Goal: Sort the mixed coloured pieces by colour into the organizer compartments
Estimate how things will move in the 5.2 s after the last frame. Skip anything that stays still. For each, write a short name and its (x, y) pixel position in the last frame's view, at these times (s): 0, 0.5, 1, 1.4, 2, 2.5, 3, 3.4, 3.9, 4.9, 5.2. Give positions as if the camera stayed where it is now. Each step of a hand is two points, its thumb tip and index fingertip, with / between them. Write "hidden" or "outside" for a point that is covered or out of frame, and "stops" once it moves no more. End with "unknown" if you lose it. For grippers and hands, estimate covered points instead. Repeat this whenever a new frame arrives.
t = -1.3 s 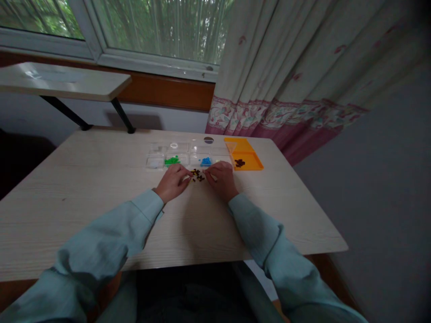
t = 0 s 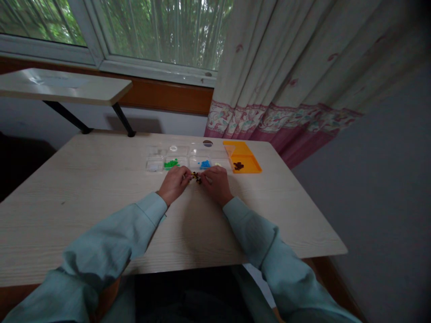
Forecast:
small dark brown bead: (192, 176) (189, 172) (192, 174) (194, 176) (244, 164) hidden hidden hidden hidden hidden hidden
right hand: (200, 174)/(201, 178) (199, 175)/(198, 175) (195, 179)/(192, 177) (196, 179)/(193, 177) (248, 162)/(244, 165) (237, 161)/(233, 162) (208, 173)/(206, 173) (209, 172)/(207, 173) (208, 172)/(207, 173) stops

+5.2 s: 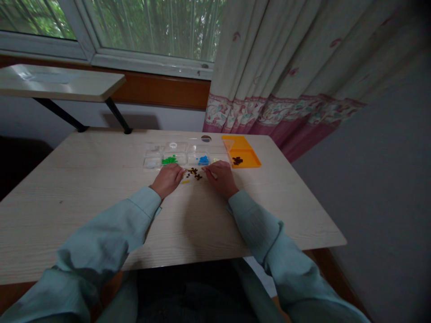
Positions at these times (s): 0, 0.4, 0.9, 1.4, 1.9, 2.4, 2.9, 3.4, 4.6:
small dark brown bead: hidden hidden (188, 175) (187, 172) (190, 172) (199, 171) (237, 159) hidden hidden
right hand: (205, 170)/(203, 172) (205, 170)/(203, 171) (205, 170)/(203, 172) (198, 174)/(196, 174) (193, 176)/(190, 174) (201, 171)/(198, 171) (239, 156)/(236, 159) (243, 157)/(239, 158) (208, 167)/(206, 167)

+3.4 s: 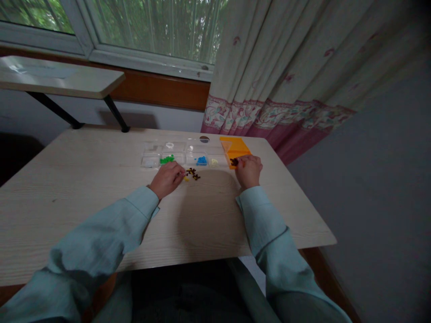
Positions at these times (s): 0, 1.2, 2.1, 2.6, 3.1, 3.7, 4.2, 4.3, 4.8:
small dark brown bead: hidden (187, 172) (189, 173) (191, 172) (234, 161) hidden hidden hidden hidden
right hand: (240, 159)/(237, 160) (206, 167)/(204, 168) (191, 177)/(189, 173) (193, 175)/(191, 174) (238, 158)/(236, 160) (239, 159)/(237, 160) (210, 164)/(209, 165) (207, 165)/(206, 166) (206, 166)/(205, 166)

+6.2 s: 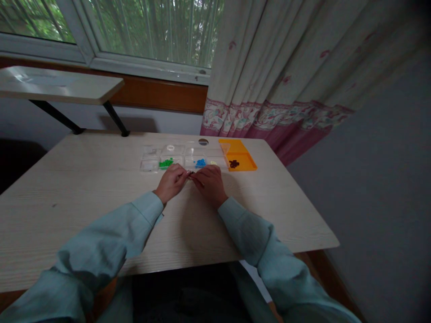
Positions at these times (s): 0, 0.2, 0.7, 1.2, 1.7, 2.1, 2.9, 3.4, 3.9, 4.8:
small dark brown bead: (189, 175) (194, 174) (234, 163) hidden hidden hidden hidden hidden hidden hidden
small dark brown bead: hidden hidden hidden hidden hidden hidden (204, 187) (204, 187) (204, 187) (196, 180)
left hand: (190, 172)/(188, 179) (189, 172)/(189, 177) (185, 170)/(185, 176) (192, 181)/(195, 175) (192, 182)/(192, 175) (190, 180)/(189, 174) (192, 177)/(189, 176) (186, 168)/(185, 171) stops
right hand: (192, 178)/(190, 177) (196, 175)/(195, 175) (237, 160)/(235, 164) (222, 162)/(220, 162) (207, 168)/(205, 169) (206, 168)/(204, 169) (206, 168)/(204, 169) (207, 173)/(203, 172) (202, 179)/(198, 178) (200, 179)/(197, 180)

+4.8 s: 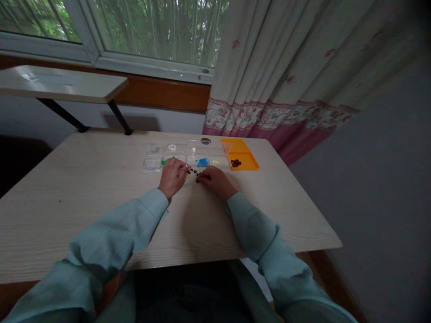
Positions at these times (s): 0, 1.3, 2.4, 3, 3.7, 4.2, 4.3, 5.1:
left hand: (187, 166)/(187, 169) (187, 167)/(186, 171) (186, 172)/(186, 171) (188, 172)/(186, 173) (188, 172)/(187, 172) (187, 170)/(187, 171) (188, 171)/(188, 171) (193, 175)/(192, 175)

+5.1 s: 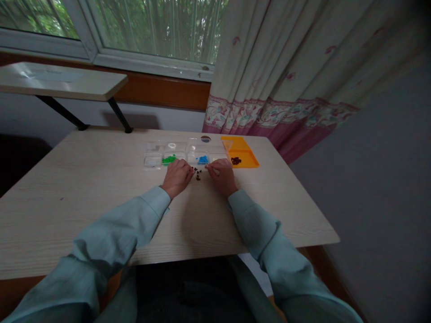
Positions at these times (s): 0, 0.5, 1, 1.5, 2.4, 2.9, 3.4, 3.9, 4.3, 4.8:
small dark brown bead: (193, 170) (194, 169) (194, 172) (224, 159) (243, 154) stops
left hand: (194, 172)/(192, 173) (192, 168)/(191, 171) (194, 168)/(191, 174) (191, 166)/(193, 169) (198, 180)/(199, 177) (198, 179)/(197, 178) (197, 177)/(197, 177) (199, 182)/(198, 179) (195, 172)/(192, 174) (193, 167)/(189, 173)
right hand: (206, 166)/(206, 168) (196, 175)/(194, 170) (195, 175)/(195, 174) (225, 158)/(224, 159) (248, 155)/(246, 156) (244, 155)/(241, 155) (206, 168)/(206, 169) (207, 167)/(207, 168) (207, 167)/(206, 169) (194, 174)/(192, 171)

